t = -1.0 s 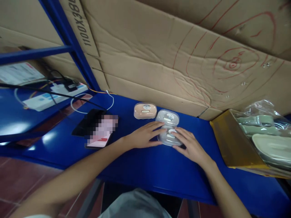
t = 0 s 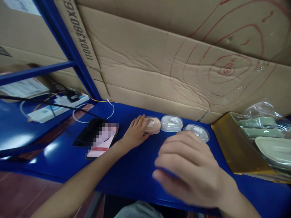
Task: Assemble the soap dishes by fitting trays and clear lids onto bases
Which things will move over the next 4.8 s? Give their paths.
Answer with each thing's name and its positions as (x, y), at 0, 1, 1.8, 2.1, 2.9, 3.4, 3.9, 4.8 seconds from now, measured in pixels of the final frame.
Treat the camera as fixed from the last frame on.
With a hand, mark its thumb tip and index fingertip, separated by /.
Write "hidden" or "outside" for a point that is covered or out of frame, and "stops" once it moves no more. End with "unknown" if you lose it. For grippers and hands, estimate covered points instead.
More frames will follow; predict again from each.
peach slotted soap tray: (151, 126) hidden (155, 147) (156, 151) (160, 143) (156, 133) (150, 129) (146, 129)
cream soap dish base: hidden hidden hidden hidden hidden (158, 144) (155, 148) (143, 153)
right hand: (157, 171)/(160, 171) (154, 151)/(149, 143) (156, 157)/(149, 150) (162, 165)/(156, 154) (168, 156)/(164, 146) (168, 156)/(164, 146) (164, 164)/(159, 160) (161, 142)/(160, 125)

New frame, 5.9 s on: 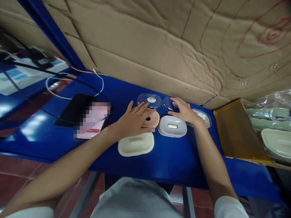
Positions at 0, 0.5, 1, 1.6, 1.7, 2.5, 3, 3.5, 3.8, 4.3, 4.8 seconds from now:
grey slotted soap tray: (172, 126) (172, 126) (172, 126) (175, 135) (177, 134) (175, 117) (173, 118) stops
grey slotted soap tray: (202, 120) (202, 120) (202, 120) (202, 120) (202, 120) (202, 120) (202, 120) (202, 120) (201, 119) (201, 126) (200, 129)
clear lid with sticker: (202, 117) (202, 117) (202, 117) (202, 117) (202, 117) (202, 117) (202, 117) (202, 117) (201, 116) (205, 124) (211, 122)
left hand: (152, 129)/(155, 109) (153, 145)/(160, 119) (143, 133)/(153, 110) (152, 128)/(159, 123) (153, 129)/(160, 123) (151, 125)/(156, 119) (148, 131)/(156, 119) (149, 127)/(156, 120) (158, 146)/(162, 138) (160, 147)/(161, 142) (161, 146)/(160, 142)
right hand: (169, 112)/(169, 99) (171, 116)/(168, 109) (174, 135)/(169, 124) (178, 149)/(171, 136) (179, 146)/(174, 133) (178, 127)/(174, 123) (170, 137)/(167, 131) (169, 138)/(161, 141) (185, 127)/(179, 123) (201, 132)/(203, 117) (206, 130)/(209, 117)

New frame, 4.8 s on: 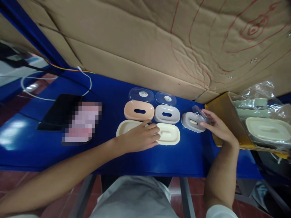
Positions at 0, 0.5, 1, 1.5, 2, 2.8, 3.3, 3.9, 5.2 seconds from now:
peach slotted soap tray: (139, 111) (139, 111) (139, 111) (139, 111) (139, 111) (139, 111) (139, 111) (140, 111) (134, 134)
grey slotted soap tray: (193, 122) (193, 122) (192, 121) (198, 129) (192, 116) (189, 117) (189, 116) (189, 116) (194, 119)
clear lid with sticker: (203, 115) (191, 104) (187, 104) stops
cream soap dish base: hidden hidden hidden (193, 134) (193, 134) (196, 139) (194, 137) (191, 136) (198, 138)
left hand: (157, 142)/(156, 138) (158, 142)/(156, 138) (156, 142)/(156, 138) (156, 141)/(157, 137) (155, 142)/(156, 138) (155, 142)/(157, 138) (155, 141)/(157, 138) (144, 120)/(146, 102) (126, 140)/(124, 115)
right hand: (199, 123)/(201, 110) (189, 110)/(188, 101) (191, 129)/(190, 120) (199, 137)/(195, 129) (192, 124)/(190, 118) (189, 134)/(190, 116) (187, 131)/(187, 115) (184, 125)/(183, 115) (146, 142)/(143, 126)

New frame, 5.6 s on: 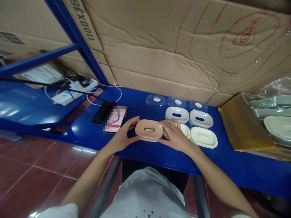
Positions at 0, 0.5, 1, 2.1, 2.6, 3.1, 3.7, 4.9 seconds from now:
peach slotted soap tray: (149, 130) (154, 127) (163, 125) (164, 125) (163, 126) (162, 128) (162, 128) (163, 124)
clear lid with sticker: (156, 101) (156, 101) (156, 101) (156, 101) (156, 101) (159, 105) (159, 114) (163, 122)
cream soap dish base: (149, 139) (153, 134) (162, 135) (164, 128) (163, 127) (162, 129) (162, 129) (162, 124)
left hand: (142, 136)/(139, 117) (146, 135)/(147, 119) (156, 137)/(159, 117) (156, 135)/(159, 122) (159, 126)/(160, 110) (157, 113)/(156, 101) (157, 124)/(158, 111) (156, 133)/(161, 120)
right hand: (158, 139)/(156, 124) (161, 137)/(159, 124) (168, 136)/(169, 119) (171, 137)/(168, 121) (169, 137)/(168, 123) (169, 139)/(167, 123) (171, 137)/(174, 116) (171, 137)/(171, 117)

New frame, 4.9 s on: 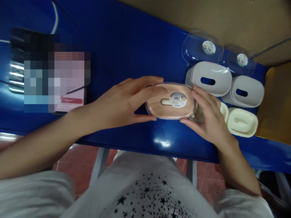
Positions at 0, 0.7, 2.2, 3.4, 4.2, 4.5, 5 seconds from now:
peach slotted soap tray: (170, 102) (171, 102) (152, 40) stops
clear lid with sticker: (171, 100) (171, 100) (152, 30) stops
cream soap dish base: (168, 103) (169, 103) (153, 43) stops
grey slotted soap tray: (209, 80) (209, 80) (209, 80) (205, 84) (191, 94) (177, 100) (174, 100)
cream soap dish base: (216, 113) (216, 113) (184, 109) (173, 109) (172, 108) (172, 106) (173, 101)
left hand: (156, 117)/(168, 95) (153, 116)/(166, 98) (165, 122)/(172, 106) (157, 115)/(169, 101) (162, 116)/(173, 85) (160, 112)/(171, 80) (160, 114)/(172, 84)
right hand: (179, 121)/(191, 89) (180, 121)/(187, 92) (183, 125)/(179, 108) (200, 102)/(222, 73) (197, 112)/(213, 87) (186, 119)/(194, 97) (185, 117)/(190, 99)

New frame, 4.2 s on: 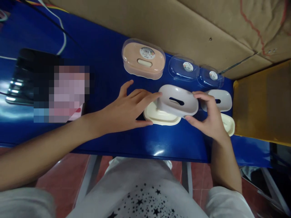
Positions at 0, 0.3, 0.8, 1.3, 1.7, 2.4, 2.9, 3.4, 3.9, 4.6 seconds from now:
grey slotted soap tray: (177, 101) (166, 106) (164, 106) (164, 106) (164, 110) (165, 119) (165, 118) stops
clear lid with sticker: (184, 68) (184, 68) (184, 68) (184, 68) (182, 76) (183, 94) (183, 92) (174, 98) (173, 98) (176, 98)
cream soap dish base: (162, 113) (162, 111) (163, 108) (163, 107) (163, 110) (164, 119) (165, 118) stops
left hand: (154, 121)/(162, 94) (153, 117)/(160, 90) (152, 119)/(161, 93) (152, 119)/(159, 90) (150, 121)/(160, 97) (149, 128)/(163, 100) (150, 127)/(165, 103) (150, 125)/(165, 107) (150, 124)/(164, 109) (152, 124)/(161, 105)
right hand: (184, 116)/(193, 95) (175, 122)/(179, 104) (174, 121)/(176, 105) (182, 109)/(184, 86) (181, 93)/(183, 78) (182, 108)/(190, 88) (181, 109)/(192, 86) (174, 113)/(182, 91) (175, 113)/(182, 92) (177, 112)/(187, 90)

